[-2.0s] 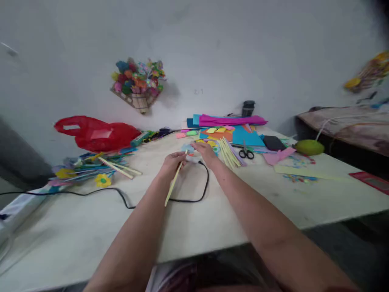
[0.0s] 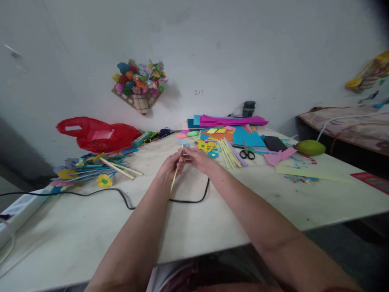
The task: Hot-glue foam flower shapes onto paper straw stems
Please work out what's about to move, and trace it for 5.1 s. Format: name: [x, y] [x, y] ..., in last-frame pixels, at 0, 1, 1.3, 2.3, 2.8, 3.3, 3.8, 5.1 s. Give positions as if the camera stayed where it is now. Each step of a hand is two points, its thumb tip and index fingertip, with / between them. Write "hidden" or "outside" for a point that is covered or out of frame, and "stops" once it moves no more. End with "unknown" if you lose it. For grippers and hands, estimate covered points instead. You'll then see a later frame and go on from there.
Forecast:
yellow paper straw with light blue flower: [174, 175] [173, 176] [175, 175] [175, 176] [176, 176] [176, 178] [175, 175] [175, 158]
left hand: [183, 150]/[185, 152] [184, 153]/[186, 154] [184, 153]/[183, 153] [182, 151]/[180, 150] [185, 152]/[183, 151] [185, 152]/[183, 153] [182, 150]/[180, 150] [177, 149]/[176, 151]
right hand: [184, 149]/[180, 152] [199, 145]/[200, 149] [217, 137]/[213, 143] [193, 143]/[193, 149] [189, 149]/[187, 151] [189, 150]/[189, 151] [189, 151]/[189, 154] [177, 170]/[180, 171]

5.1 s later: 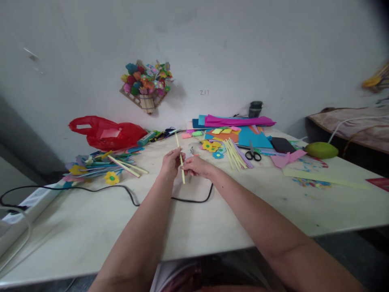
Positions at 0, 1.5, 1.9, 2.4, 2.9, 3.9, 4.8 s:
yellow paper straw with light blue flower: [181, 157] [160, 145] [126, 147] [117, 160] [118, 164] [126, 164] [126, 164]
left hand: [182, 148]/[181, 150] [168, 146]/[167, 151] [139, 154]/[139, 154] [128, 164]/[126, 161] [134, 157]/[126, 156] [186, 148]/[190, 152] [191, 150]/[193, 155]
right hand: [182, 169]/[185, 170] [186, 156]/[187, 160] [188, 156]/[188, 160] [188, 158]/[188, 161] [188, 156]/[186, 160] [196, 147]/[200, 150] [232, 126]/[235, 139]

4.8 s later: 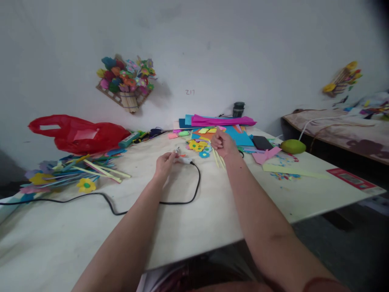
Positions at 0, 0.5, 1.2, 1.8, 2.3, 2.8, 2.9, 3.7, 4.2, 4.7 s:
lavender paper straw: hidden hidden hidden hidden hidden hidden [217, 141] [186, 164] [177, 181] [176, 184]
left hand: [176, 151]/[179, 156] [177, 152]/[178, 156] [177, 154]/[178, 157] [177, 154]/[178, 157] [178, 154]/[178, 157] [178, 154]/[179, 157] [178, 153]/[178, 157] [172, 147]/[174, 152] [179, 153]/[180, 155] [187, 160]/[186, 162]
right hand: [216, 126]/[219, 139] [219, 139]/[218, 140] [223, 151]/[224, 150] [224, 151]/[226, 151] [225, 150]/[226, 150] [223, 145]/[222, 146] [219, 144]/[217, 145] [183, 163]/[182, 161] [184, 152]/[183, 157] [184, 151]/[185, 155]

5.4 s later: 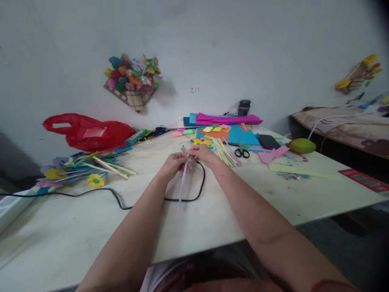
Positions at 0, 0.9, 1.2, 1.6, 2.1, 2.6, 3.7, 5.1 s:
lavender paper straw: [183, 183] [183, 183] [181, 183] [174, 184] [180, 183] [170, 178] stops
white hot glue gun: [189, 158] [189, 158] [189, 158] [189, 158] [189, 158] [189, 158] [193, 149] [198, 145]
left hand: [191, 158]/[190, 159] [188, 153]/[190, 155] [188, 153]/[187, 156] [187, 154]/[186, 155] [188, 154]/[185, 157] [175, 149]/[175, 150] [173, 152]/[172, 154] [178, 154]/[177, 155]
right hand: [187, 152]/[189, 154] [187, 147]/[186, 149] [189, 145]/[185, 144] [188, 150]/[183, 148] [188, 151]/[185, 150] [188, 151]/[186, 150] [191, 154]/[194, 151] [193, 146]/[199, 154]

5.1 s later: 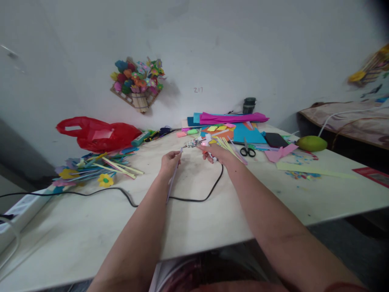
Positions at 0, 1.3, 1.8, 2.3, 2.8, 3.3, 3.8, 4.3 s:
white hot glue gun: [204, 144] [204, 144] [204, 144] [198, 148] [187, 158] [194, 158] stops
left hand: [183, 153]/[182, 154] [183, 153]/[182, 154] [184, 153]/[183, 154] [176, 149]/[174, 150] [174, 147]/[174, 147] [182, 149]/[181, 150] [186, 150]/[184, 152] [187, 151]/[187, 152]
right hand: [198, 145]/[204, 153] [197, 146]/[205, 154] [198, 145]/[204, 152] [198, 154]/[198, 151] [188, 161]/[188, 155] [217, 150]/[213, 148] stops

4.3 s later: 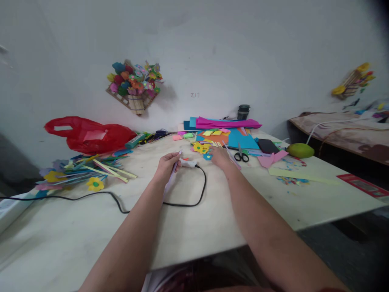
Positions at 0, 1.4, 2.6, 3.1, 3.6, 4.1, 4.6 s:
yellow foam flower: [205, 148] [192, 150] [184, 151] [184, 153] [183, 154] [182, 150] [183, 151]
right hand: [213, 157]/[207, 154] [195, 147]/[194, 145] [188, 151]/[186, 149] [186, 152]/[185, 151] [186, 155]/[182, 153] [192, 155]/[183, 146] [190, 156]/[180, 150]

